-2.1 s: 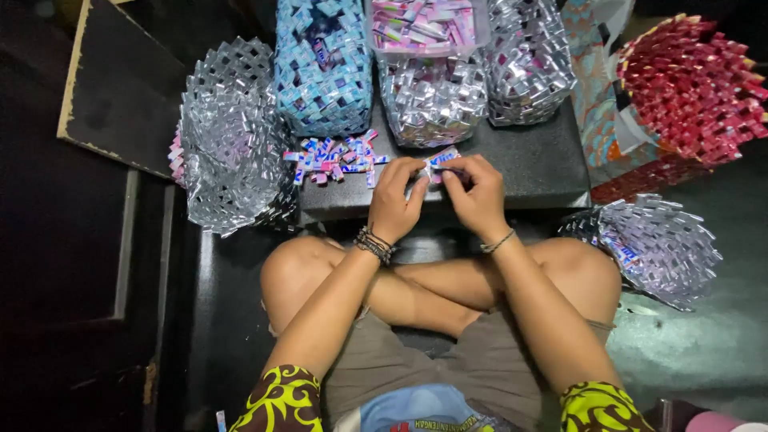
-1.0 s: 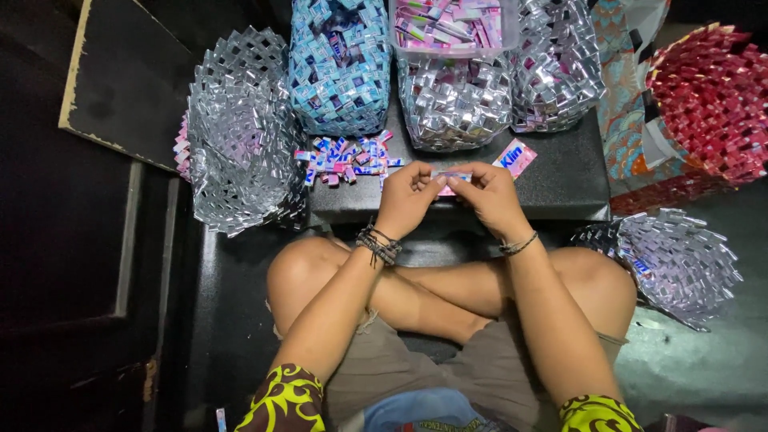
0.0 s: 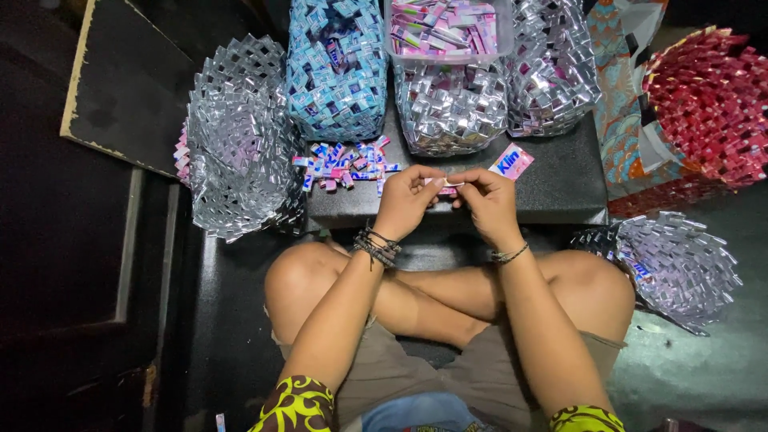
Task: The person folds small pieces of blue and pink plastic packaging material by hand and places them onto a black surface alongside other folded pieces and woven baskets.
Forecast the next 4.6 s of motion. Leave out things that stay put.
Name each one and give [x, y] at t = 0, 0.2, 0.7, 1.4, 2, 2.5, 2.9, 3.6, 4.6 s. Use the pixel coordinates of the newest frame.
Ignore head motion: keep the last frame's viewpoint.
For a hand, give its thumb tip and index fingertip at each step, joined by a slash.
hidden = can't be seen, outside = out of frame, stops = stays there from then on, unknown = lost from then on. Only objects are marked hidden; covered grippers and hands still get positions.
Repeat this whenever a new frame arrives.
pink and blue Klin wrapper piece: [443, 186] [444, 185] [442, 187] [445, 185] [447, 183] [449, 218] [451, 226] [446, 229] [447, 240]
left hand: [438, 183]/[441, 176] [436, 184]/[439, 176] [439, 182]/[440, 177] [438, 179]/[440, 178] [439, 178]/[440, 181] [441, 215]/[444, 216] [437, 222]/[443, 224] [425, 217]/[433, 223] [443, 235]/[446, 252]
right hand: [461, 187]/[453, 178] [462, 184]/[454, 171] [452, 180]/[452, 179] [455, 178]/[455, 180] [462, 174]/[458, 176] [460, 210]/[456, 213] [470, 219]/[463, 223] [443, 241]/[453, 210] [442, 244]/[447, 217]

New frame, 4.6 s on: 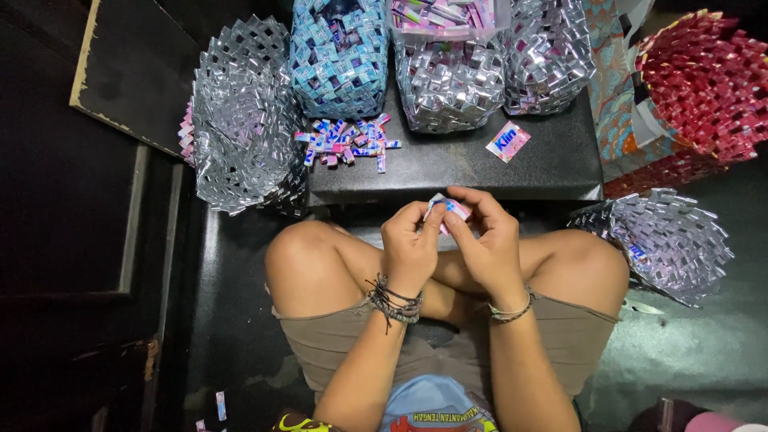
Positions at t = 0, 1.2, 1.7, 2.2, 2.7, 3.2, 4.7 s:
pink and blue Klin wrapper piece: [448, 211] [444, 213] [447, 212] [444, 222] [427, 220] [451, 230] [463, 261]
left hand: [443, 205]/[446, 223] [429, 210]/[439, 226] [437, 217]/[442, 213] [430, 224]/[435, 197] [411, 210]/[417, 199] [436, 215]/[442, 218] [447, 273]/[442, 251]
right hand: [442, 216]/[448, 189] [450, 214]/[449, 219] [453, 213]/[447, 232] [452, 215]/[455, 242] [428, 248]/[443, 234] [454, 225]/[458, 197] [485, 284]/[487, 266]

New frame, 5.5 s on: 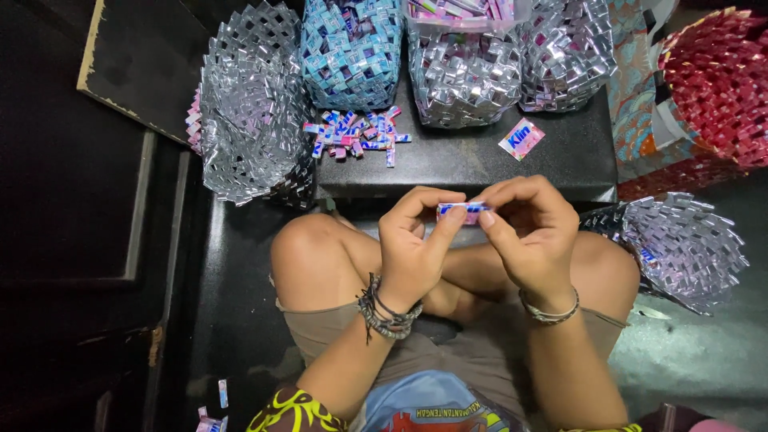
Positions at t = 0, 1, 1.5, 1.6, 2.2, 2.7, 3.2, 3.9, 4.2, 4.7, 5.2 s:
left hand: [466, 210]/[464, 200] [468, 214]/[468, 204] [469, 215]/[465, 197] [463, 214]/[459, 194] [460, 220]/[467, 222] [460, 218]/[462, 221] [470, 211]/[470, 206] [456, 207]/[463, 215] [453, 207]/[460, 218] [450, 212]/[456, 221] [445, 215]/[445, 194]
right hand: [481, 211]/[490, 203] [468, 207]/[465, 209] [473, 211]/[473, 205] [472, 216]/[484, 199] [469, 229]/[474, 225] [476, 222]/[479, 227] [477, 211]/[492, 211] [475, 206]/[473, 222] [494, 199]/[477, 224] [471, 210]/[463, 223] [475, 214]/[476, 204]

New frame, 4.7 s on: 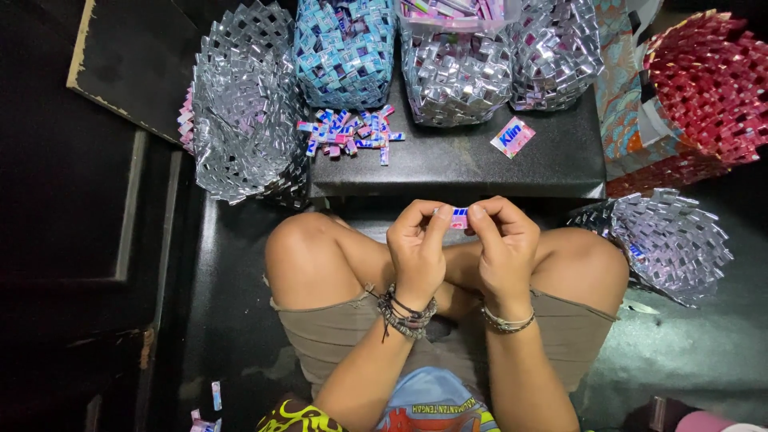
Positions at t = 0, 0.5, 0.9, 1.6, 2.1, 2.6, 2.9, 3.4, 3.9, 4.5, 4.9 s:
pink and blue Klin wrapper piece: [458, 217] [456, 206] [461, 212] [457, 222] [468, 230] [468, 217] [470, 223] [473, 231] [473, 224] [476, 226] [474, 219]
left hand: [449, 209]/[456, 218] [445, 212]/[444, 191] [456, 217]/[453, 210] [447, 221]/[452, 214] [447, 227]/[455, 220] [464, 218]/[463, 207] [464, 225]/[466, 215] [453, 236]/[459, 234] [451, 214]/[470, 213] [466, 221]/[466, 244] [466, 215]/[468, 238]
right hand: [470, 207]/[462, 219] [474, 210]/[476, 200] [459, 219]/[471, 189] [470, 221]/[467, 212] [488, 235]/[482, 226] [470, 222]/[468, 211] [480, 224]/[479, 216] [497, 233]/[490, 230] [497, 229]/[492, 232] [492, 226]/[485, 230] [480, 212]/[473, 224]

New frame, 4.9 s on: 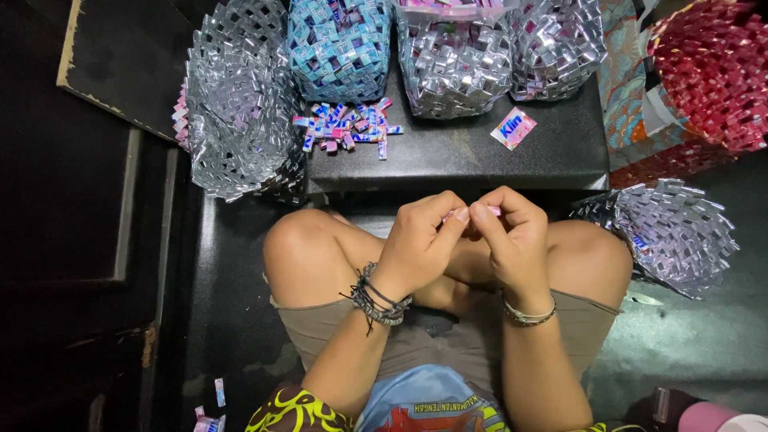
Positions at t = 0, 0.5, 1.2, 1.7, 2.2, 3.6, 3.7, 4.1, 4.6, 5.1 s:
pink and blue Klin wrapper piece: [472, 212] [471, 202] [465, 209] [464, 216] [477, 215] [457, 201] [459, 200] [454, 201] [451, 202] [445, 202]
left hand: [462, 208]/[465, 231] [463, 201]/[468, 227] [453, 211]/[456, 227] [457, 220]/[457, 235] [462, 218]/[463, 247] [444, 204]/[452, 199] [454, 209]/[453, 190] [446, 205]/[437, 178] [446, 209]/[421, 177] [449, 209]/[417, 171]
right hand: [477, 205]/[470, 218] [484, 193]/[477, 209] [468, 208]/[467, 209] [486, 205]/[475, 222] [496, 201]/[477, 215] [480, 208]/[475, 181] [479, 209]/[488, 171] [475, 214]/[501, 164] [472, 214]/[500, 165] [466, 214]/[485, 160]

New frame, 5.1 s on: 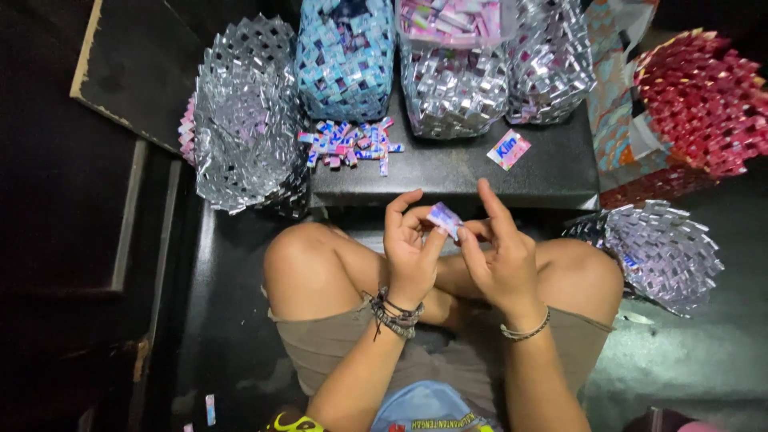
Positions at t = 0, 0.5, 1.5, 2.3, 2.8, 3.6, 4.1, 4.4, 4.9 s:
pink and blue Klin wrapper piece: [446, 221] [453, 225] [474, 230] [475, 238] [486, 289] [480, 245] [484, 228] [476, 226] [469, 207]
left hand: [450, 228]/[420, 190] [442, 228]/[424, 200] [457, 222]/[447, 224] [466, 240]/[472, 228] [461, 297]/[465, 287] [459, 253]/[457, 249] [479, 233]/[475, 236] [463, 227]/[461, 230] [456, 225]/[455, 219]
right hand: [467, 234]/[487, 182] [459, 242]/[480, 185] [483, 239]/[505, 228] [488, 236]/[487, 236] [515, 308]/[511, 299] [506, 251]/[497, 242] [487, 236]/[489, 235] [484, 233]/[485, 234] [458, 238]/[457, 212]

